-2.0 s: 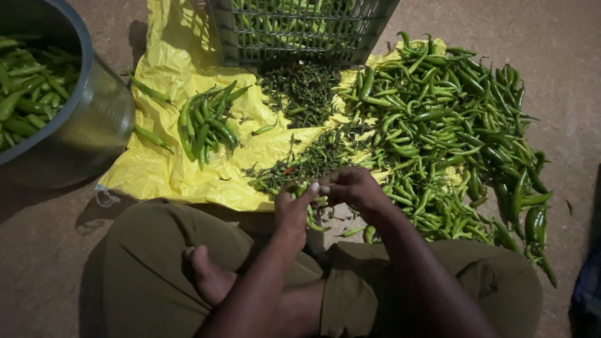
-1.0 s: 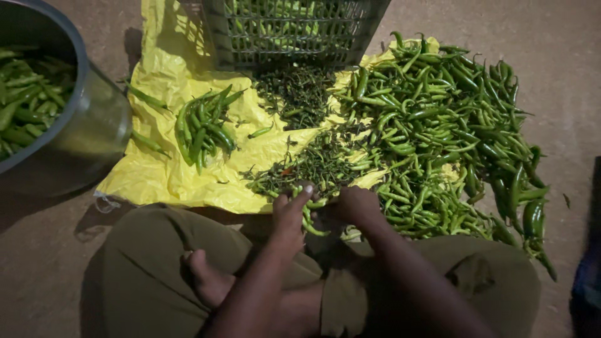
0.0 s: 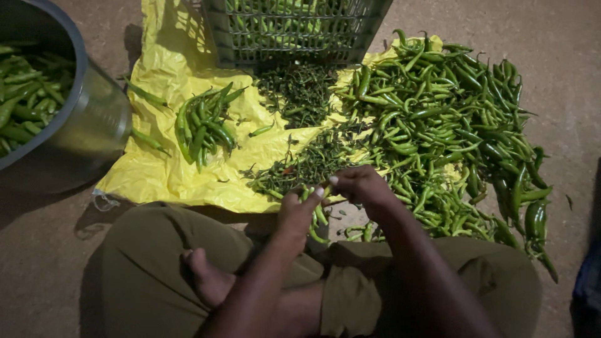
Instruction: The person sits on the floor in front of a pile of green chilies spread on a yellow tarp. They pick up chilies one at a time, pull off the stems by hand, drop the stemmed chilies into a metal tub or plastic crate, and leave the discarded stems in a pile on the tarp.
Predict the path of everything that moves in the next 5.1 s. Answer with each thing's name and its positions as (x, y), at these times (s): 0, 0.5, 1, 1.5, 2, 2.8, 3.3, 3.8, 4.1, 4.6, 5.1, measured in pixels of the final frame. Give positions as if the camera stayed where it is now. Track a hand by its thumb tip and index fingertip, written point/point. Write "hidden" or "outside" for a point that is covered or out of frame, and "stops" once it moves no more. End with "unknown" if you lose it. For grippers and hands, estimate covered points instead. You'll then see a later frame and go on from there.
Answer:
small bunch of green chilies: (313, 210) (310, 209) (304, 198) (307, 196) (305, 192) (307, 199) (288, 195) (309, 204) (306, 201) (305, 202) (304, 197)
left hand: (321, 192)/(316, 194) (318, 192)/(314, 194) (311, 188)/(302, 187) (319, 192)/(308, 187) (317, 189)/(304, 185) (309, 203)/(303, 192) (302, 189)/(298, 185) (317, 193)/(311, 196) (322, 196)/(317, 189) (320, 199)/(312, 199) (316, 194)/(307, 193)
right hand: (331, 180)/(334, 187) (355, 215)/(359, 212) (330, 189)/(331, 185) (328, 184)/(330, 182) (327, 185)/(335, 185) (314, 188)/(316, 186) (321, 218)/(336, 208) (325, 188)/(328, 195) (333, 202)/(343, 208) (334, 207)/(336, 205) (325, 186)/(326, 175)

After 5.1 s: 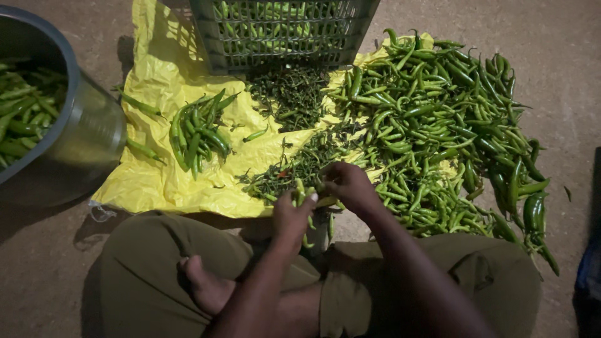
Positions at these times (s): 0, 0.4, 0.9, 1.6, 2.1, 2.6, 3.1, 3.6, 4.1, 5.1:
small bunch of green chilies: (302, 199) (276, 197) (281, 198) (298, 197) (297, 194) (299, 200) (306, 210) (307, 212) (298, 205) (294, 190)
handful of green chilies: hidden hidden hidden hidden hidden (421, 136) (421, 136) (417, 137) (336, 152) (316, 167)
left hand: (314, 196)/(305, 195) (283, 184)/(277, 186) (291, 187)/(283, 186) (310, 194)/(302, 189) (308, 200)/(300, 193) (318, 195)/(306, 196) (324, 210)/(309, 209) (324, 212)/(310, 208) (315, 200)/(305, 201) (310, 188)/(303, 186)
right hand: (323, 187)/(324, 176) (348, 184)/(351, 176) (335, 196)/(347, 191) (319, 181)/(318, 186) (326, 179)/(325, 180) (387, 149)/(431, 116) (380, 150)/(415, 113) (396, 139)/(410, 121) (357, 138)/(355, 133) (345, 158)/(338, 159)

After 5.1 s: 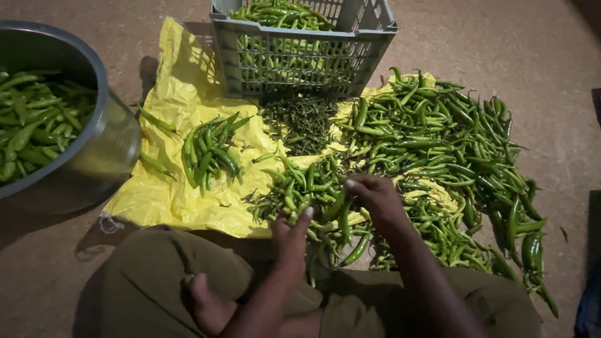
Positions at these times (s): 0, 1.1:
right hand: (348, 184)/(341, 184) (339, 220)/(353, 217)

